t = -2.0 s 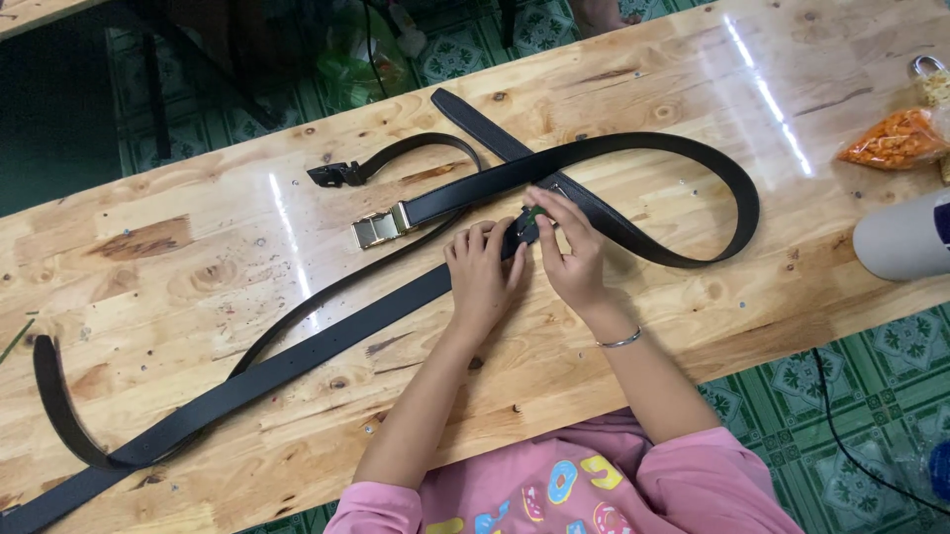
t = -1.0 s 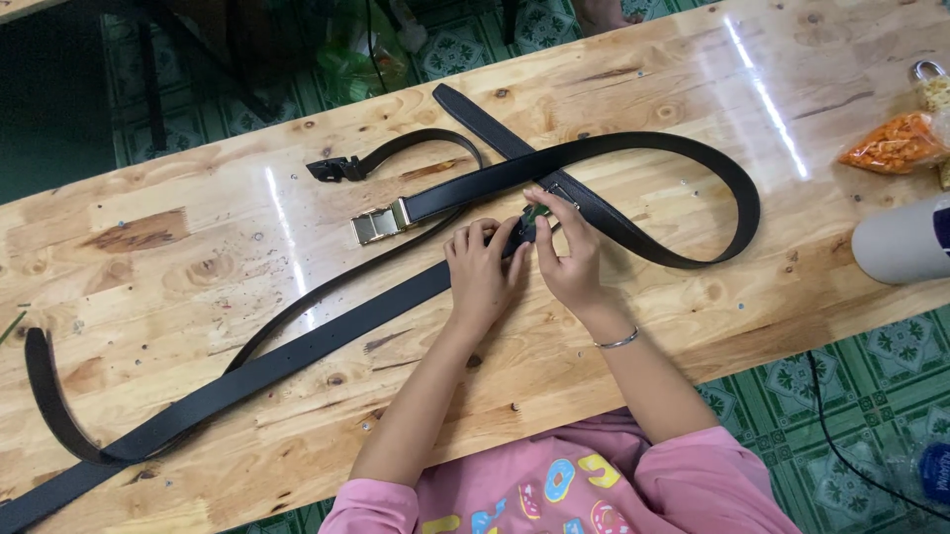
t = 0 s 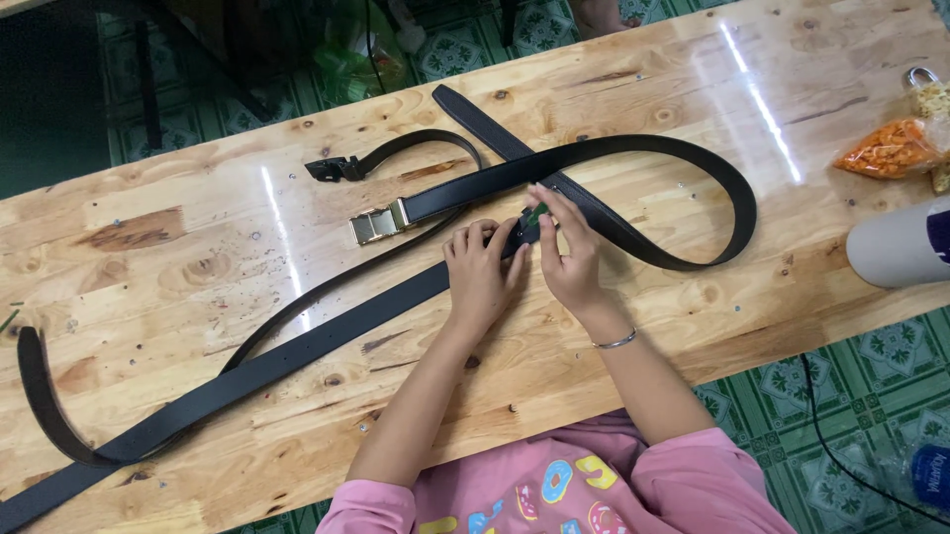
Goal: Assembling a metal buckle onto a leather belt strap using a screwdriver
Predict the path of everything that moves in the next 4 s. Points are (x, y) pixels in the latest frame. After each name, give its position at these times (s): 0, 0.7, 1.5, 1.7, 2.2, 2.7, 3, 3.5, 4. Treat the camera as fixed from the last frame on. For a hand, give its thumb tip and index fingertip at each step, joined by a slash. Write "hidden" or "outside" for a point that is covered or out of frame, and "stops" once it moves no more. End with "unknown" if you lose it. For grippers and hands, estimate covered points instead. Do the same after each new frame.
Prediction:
right hand: (541, 214)/(534, 190) (551, 216)/(542, 187) (530, 219)/(532, 209) (529, 219)/(532, 213) (537, 221)/(528, 201) (524, 214)/(532, 198) (537, 208)/(548, 187) (526, 218)/(532, 198) (544, 221)/(539, 194)

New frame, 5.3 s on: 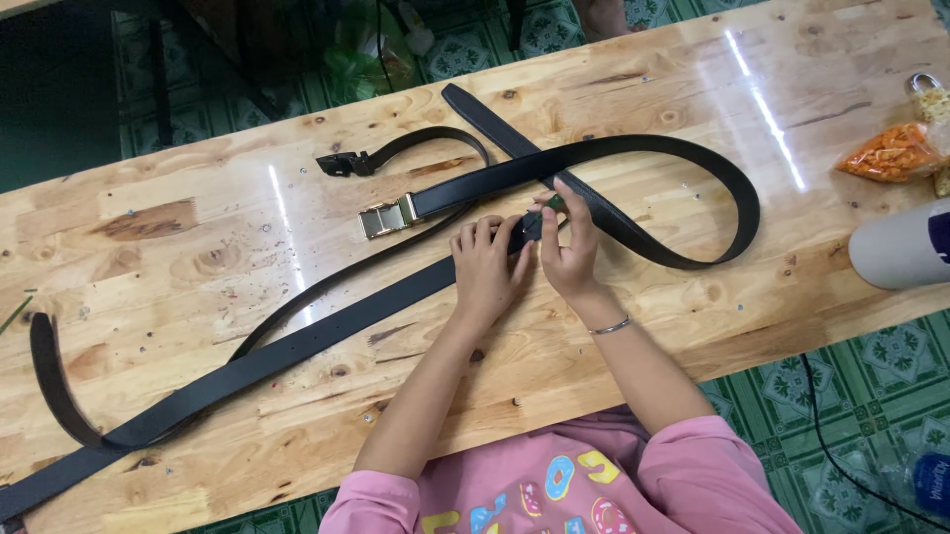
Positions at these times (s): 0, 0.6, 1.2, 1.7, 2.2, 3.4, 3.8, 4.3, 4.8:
right hand: (548, 209)/(553, 182) (539, 208)/(545, 190) (542, 208)/(544, 186) (534, 211)/(534, 190) (533, 209)/(542, 193) (539, 213)/(542, 197) (537, 208)/(575, 187) (542, 210)/(547, 192) (532, 215)/(533, 198)

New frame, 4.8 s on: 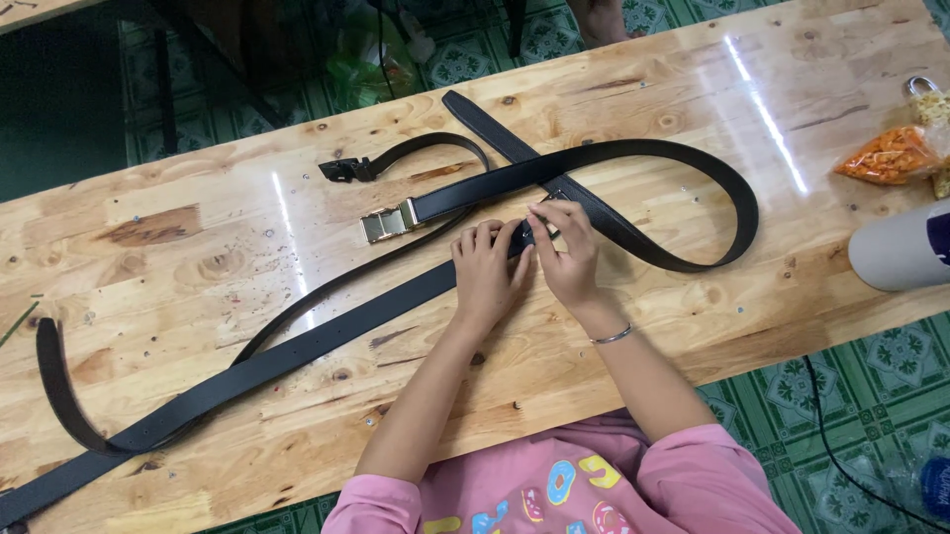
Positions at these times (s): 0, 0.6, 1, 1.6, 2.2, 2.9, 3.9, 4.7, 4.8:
right hand: (531, 219)/(532, 202) (536, 216)/(542, 195) (539, 215)/(549, 195) (545, 212)/(564, 219) (540, 220)/(540, 206) (543, 216)/(551, 200) (546, 214)/(547, 196) stops

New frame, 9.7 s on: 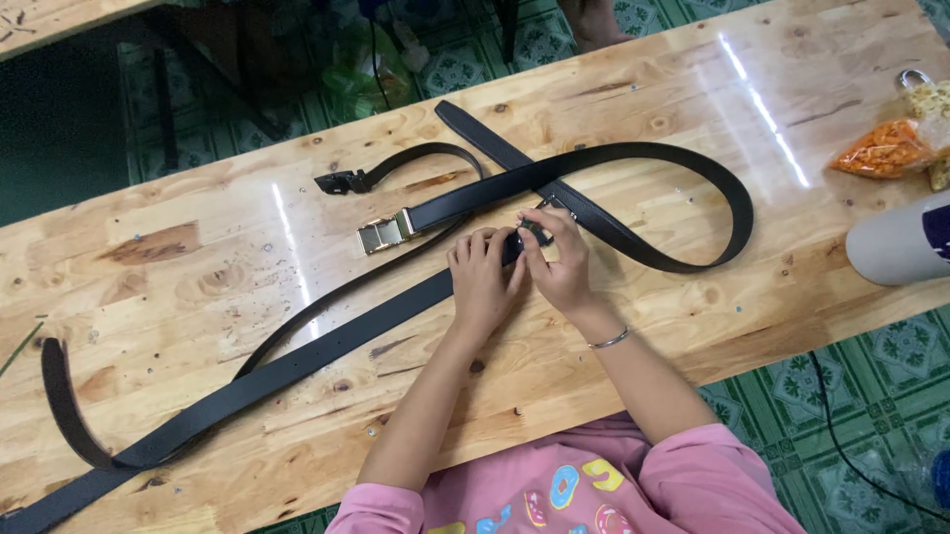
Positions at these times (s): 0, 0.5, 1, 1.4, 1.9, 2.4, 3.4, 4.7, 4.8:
right hand: (522, 228)/(524, 210) (540, 220)/(535, 194) (529, 223)/(533, 203) (541, 221)/(533, 193) (521, 228)/(527, 219) (522, 226)/(535, 212) (539, 222)/(536, 199) stops

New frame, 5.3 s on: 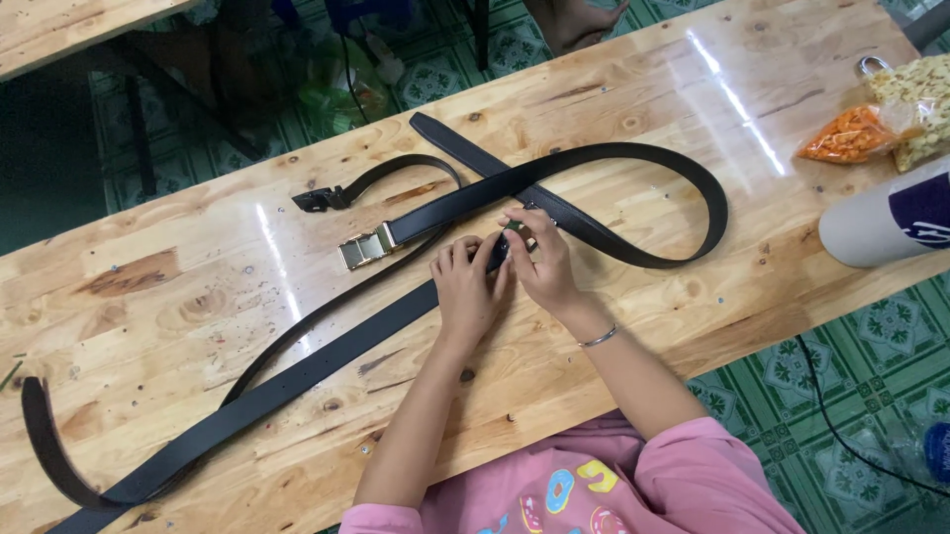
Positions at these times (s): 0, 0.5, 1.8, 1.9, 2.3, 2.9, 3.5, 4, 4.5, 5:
right hand: (509, 230)/(507, 209) (508, 234)/(510, 211) (504, 237)/(509, 220) (510, 233)/(508, 214) (505, 236)/(520, 224) (511, 232)/(511, 212) (510, 234)/(505, 219) (520, 234)/(505, 215) (513, 228)/(512, 211) (501, 235)/(495, 204)

